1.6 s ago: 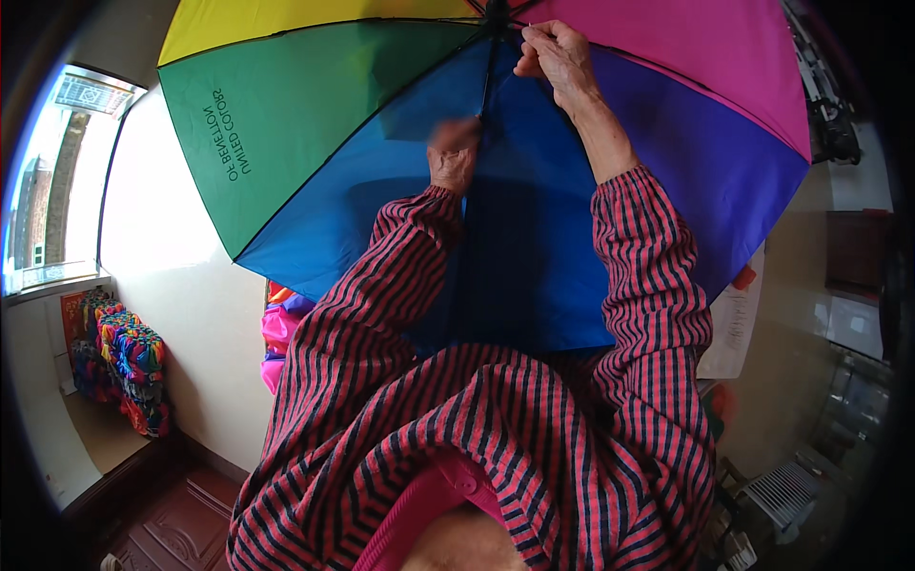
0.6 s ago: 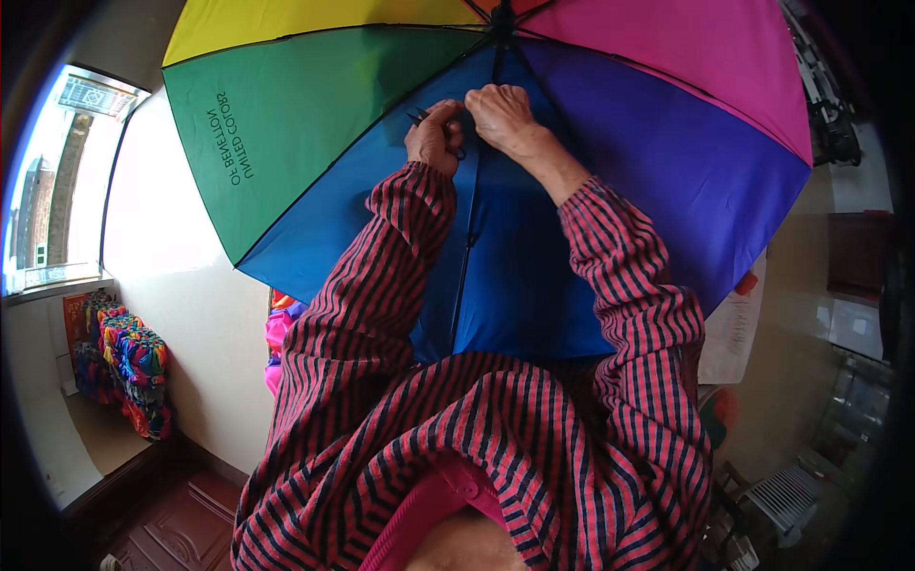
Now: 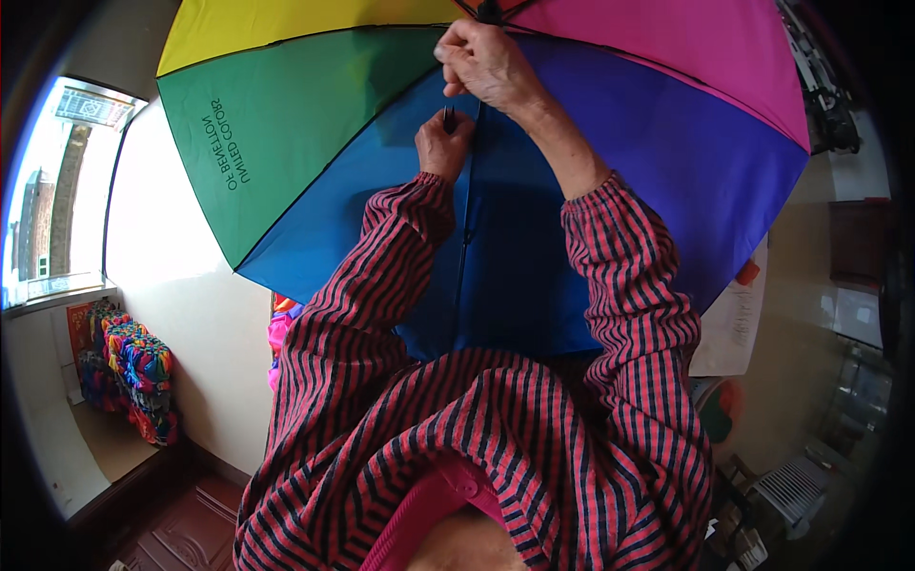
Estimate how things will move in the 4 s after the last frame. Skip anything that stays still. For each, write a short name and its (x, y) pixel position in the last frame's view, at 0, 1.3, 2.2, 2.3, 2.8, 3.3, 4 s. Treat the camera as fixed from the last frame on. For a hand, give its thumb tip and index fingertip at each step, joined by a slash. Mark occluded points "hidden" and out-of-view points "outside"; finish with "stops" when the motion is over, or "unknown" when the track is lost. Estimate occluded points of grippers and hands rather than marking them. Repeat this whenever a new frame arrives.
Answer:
multicolored umbrella: (479, 114) (475, 120) (453, 148) (444, 142) (459, 167) (462, 156) (467, 161)
left hand: (469, 119)/(464, 122) (465, 123)/(462, 124) (347, 160)/(341, 155) (332, 153)/(328, 145) (455, 224)/(438, 208) (460, 219)/(445, 209) (462, 220)/(454, 217)
right hand: (438, 50)/(441, 54) (301, 256)/(298, 248) (623, 185)/(622, 190) (595, 201)/(594, 206) (592, 211)/(587, 209) (656, 133)/(656, 119) (490, 203)/(494, 206)

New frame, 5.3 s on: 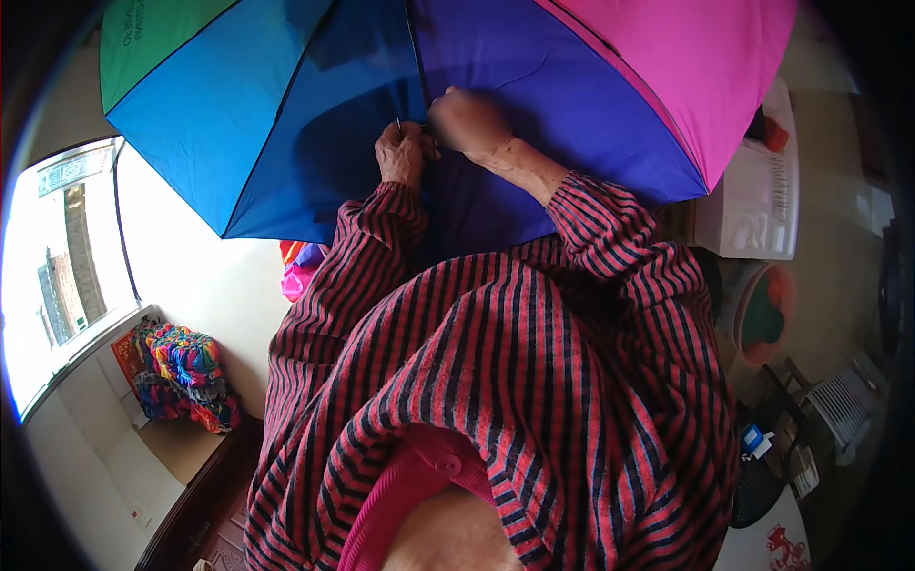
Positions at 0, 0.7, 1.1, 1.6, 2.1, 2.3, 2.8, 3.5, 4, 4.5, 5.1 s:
left hand: (416, 120)/(423, 124) (424, 121)/(428, 124) (424, 127)/(427, 127) (424, 130)/(431, 131) (430, 129)/(430, 128) (437, 133)/(430, 126) (437, 131)/(433, 125) (429, 126)/(430, 123) (409, 121)/(416, 130) (411, 123)/(416, 130) (428, 132)/(422, 131)
right hand: (445, 115)/(448, 114) (444, 119)/(448, 119) (468, 77)/(475, 83) (441, 117)/(445, 115) (472, 93)/(478, 91) (454, 76)/(453, 85) (451, 92)/(459, 96) (443, 118)/(448, 115) (449, 117)/(448, 107) (445, 115)/(445, 111) (474, 46)/(472, 55)

